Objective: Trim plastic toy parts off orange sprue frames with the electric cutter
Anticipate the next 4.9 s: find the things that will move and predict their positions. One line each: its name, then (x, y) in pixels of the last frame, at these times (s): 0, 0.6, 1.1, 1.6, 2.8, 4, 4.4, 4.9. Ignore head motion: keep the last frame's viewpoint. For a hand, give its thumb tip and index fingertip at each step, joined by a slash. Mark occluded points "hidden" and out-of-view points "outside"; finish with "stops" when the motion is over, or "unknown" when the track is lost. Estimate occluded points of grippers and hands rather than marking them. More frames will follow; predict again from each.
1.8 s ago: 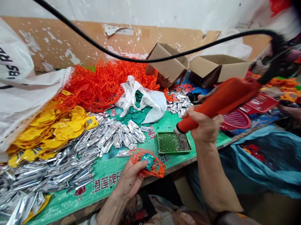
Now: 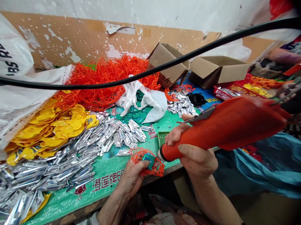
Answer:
orange electric screwdriver: (223, 127) (215, 129) (220, 128) (206, 107) (197, 107) (216, 126) (212, 128) (211, 134)
right hand: (177, 144)/(184, 123) (169, 145)/(172, 135) (175, 146)/(178, 135) (183, 112)/(187, 112) (177, 112)/(182, 112) (178, 149)/(182, 121) (171, 148)/(178, 125) (167, 153)/(170, 132)

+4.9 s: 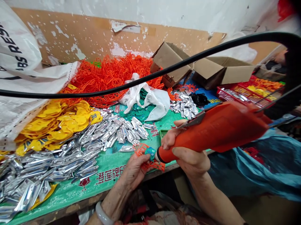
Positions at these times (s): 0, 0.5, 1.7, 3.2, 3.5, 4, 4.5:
orange electric screwdriver: (215, 130) (240, 120) (202, 66) stops
orange lattice toy frame with green insert: (150, 157) (151, 154) (139, 167) (142, 165) (147, 167) (148, 168) (153, 157)
silver plastic toy strip: hidden hidden hidden (195, 121) (159, 161) (156, 175) hidden
left hand: (153, 155)/(152, 149) (152, 153)/(152, 148) (143, 158)/(141, 150) (135, 151)/(141, 153) (145, 154)/(151, 155) (155, 182)/(156, 161) (154, 180)/(163, 170)
right hand: (171, 148)/(174, 128) (186, 137)/(193, 121) (198, 102)/(194, 97) (192, 119)/(190, 121) (160, 161)/(159, 163) (156, 176)/(155, 175) (165, 175)/(162, 174)

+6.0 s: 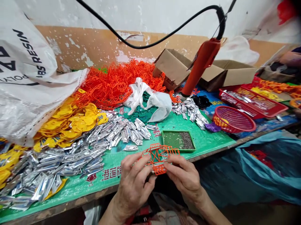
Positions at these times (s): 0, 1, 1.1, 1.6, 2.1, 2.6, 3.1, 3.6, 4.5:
orange electric screwdriver: (200, 67) (200, 67) (200, 67) (200, 67) (200, 67) (200, 67) (200, 67) (200, 67) (195, 99)
orange lattice toy frame with green insert: (159, 157) (153, 155) (154, 155) (154, 156) (155, 158) (153, 162) (147, 172) (148, 169) (150, 163)
silver plastic toy strip: (159, 169) (155, 167) (156, 166) (155, 167) (156, 168) (154, 172) (151, 162) (150, 159) (152, 155)
left hand: (150, 170)/(154, 168) (146, 167)/(152, 170) (146, 166)/(153, 169) (145, 167)/(152, 162) (149, 168)/(154, 169) (151, 174)/(155, 180) (156, 167)/(160, 166) (152, 162)/(155, 165) (156, 156)/(158, 153)
right hand: (168, 169)/(163, 167) (163, 167)/(158, 163) (164, 167)/(159, 163) (163, 167)/(159, 165) (162, 168)/(159, 167) (156, 173)/(156, 173) (150, 163)/(151, 161) (206, 100)/(217, 93) (177, 108)/(180, 106)

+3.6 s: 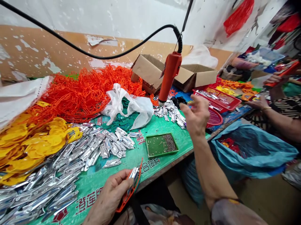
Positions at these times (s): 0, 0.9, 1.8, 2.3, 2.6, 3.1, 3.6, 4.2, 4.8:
orange electric screwdriver: (170, 76) (169, 105) (169, 107) (169, 108) (171, 107) (174, 111) (163, 120) (163, 122) (167, 126)
orange lattice toy frame with green insert: (132, 186) (135, 178) (136, 177) stops
silver plastic toy strip: (134, 174) (136, 169) (137, 168) (137, 168) (138, 167) stops
left hand: (136, 177)/(140, 178) (140, 169)/(143, 164) (141, 168)/(143, 164) (140, 169)/(142, 164) (141, 170)/(143, 163) (145, 169)/(147, 163) (144, 170)/(147, 164) stops
right hand: (180, 105)/(188, 97) (155, 114)/(159, 112) (157, 116)/(159, 115) (156, 117)/(159, 115) (157, 115)/(161, 113) (158, 130)/(162, 122) (145, 141)/(150, 134) (146, 143)/(149, 137) (145, 147)/(148, 131)

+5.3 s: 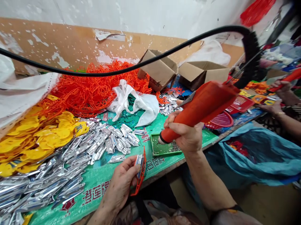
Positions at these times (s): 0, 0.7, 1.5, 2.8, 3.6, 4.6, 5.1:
orange electric screwdriver: (200, 109) (181, 109) (177, 109) (173, 132) (175, 133) (190, 118) (195, 113)
orange lattice toy frame with green insert: (141, 171) (144, 171) (146, 173) (146, 174) (146, 175) (145, 174) (145, 172)
silver plastic toy strip: (139, 162) (139, 165) (142, 168) (145, 170) (146, 170) (145, 170) (139, 176)
left hand: (143, 163)/(144, 160) (144, 163)/(140, 161) (146, 159)/(142, 165) (149, 160)/(147, 165) (149, 163)/(148, 165) (149, 159)/(148, 163) (141, 168)/(141, 169)
right hand: (170, 123)/(175, 121) (165, 116)/(168, 115) (161, 116)/(165, 114) (152, 152)/(158, 140) (149, 157)/(154, 150) unknown

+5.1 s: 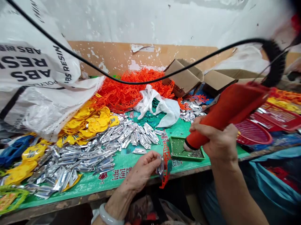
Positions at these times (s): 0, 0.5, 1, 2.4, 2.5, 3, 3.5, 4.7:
orange electric screwdriver: (226, 112) (212, 108) (216, 101) stops
orange lattice toy frame with green insert: (166, 164) (151, 179) (132, 197) (145, 176) (145, 175) (146, 176) (154, 170) (155, 166)
silver plastic toy strip: (139, 151) (139, 151) (139, 152) (155, 158) (157, 157) (154, 172) (158, 175) hidden
left hand: (163, 159)/(162, 161) (147, 165)/(148, 163) (128, 177)/(127, 180) (141, 160)/(144, 162) (140, 159)/(144, 160) (139, 159)/(140, 160) (145, 162)/(142, 154) (153, 182)/(159, 174)
right hand: (195, 124)/(201, 122) (194, 112)/(205, 107) (145, 154)/(144, 153) (154, 161)/(156, 160) (157, 158)/(159, 157) (155, 177)/(158, 172) (156, 174)/(157, 174) (162, 181)/(162, 182)

